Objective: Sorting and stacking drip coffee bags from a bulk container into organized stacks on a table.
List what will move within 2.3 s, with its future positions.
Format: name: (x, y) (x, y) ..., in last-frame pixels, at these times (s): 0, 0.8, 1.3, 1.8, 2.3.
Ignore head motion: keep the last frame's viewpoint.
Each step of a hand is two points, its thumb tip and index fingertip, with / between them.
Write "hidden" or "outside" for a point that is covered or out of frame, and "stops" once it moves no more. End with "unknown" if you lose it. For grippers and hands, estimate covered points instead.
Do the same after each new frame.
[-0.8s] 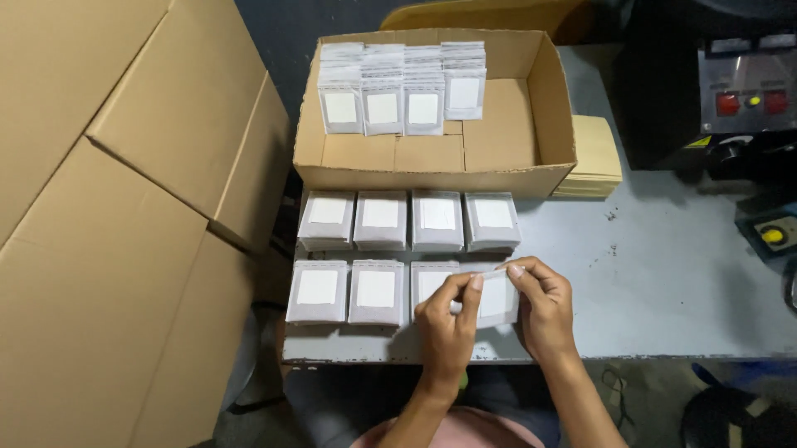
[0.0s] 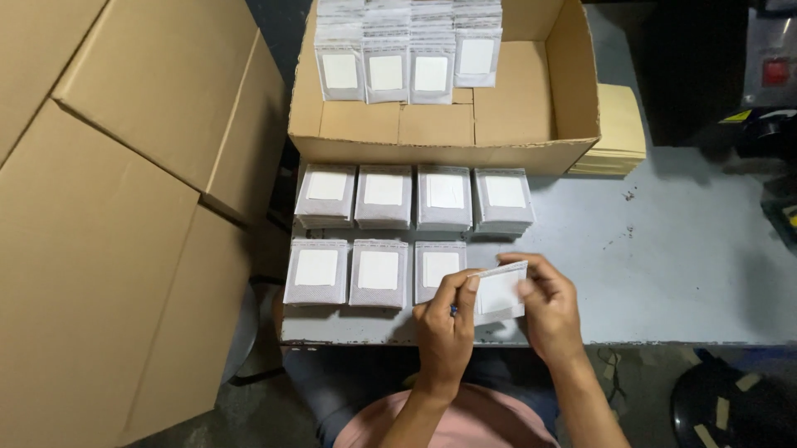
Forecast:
white drip coffee bag: (498, 292) (502, 269) (495, 264) (494, 273) (492, 295)
left hand: (471, 281)/(479, 275) (486, 283)/(458, 255) (488, 290)/(454, 260) (465, 289)/(453, 266) (486, 306)/(448, 266)
right hand: (517, 283)/(503, 260) (507, 287)/(518, 264) (493, 295)/(514, 256) (501, 289)/(510, 266) (509, 296)/(511, 303)

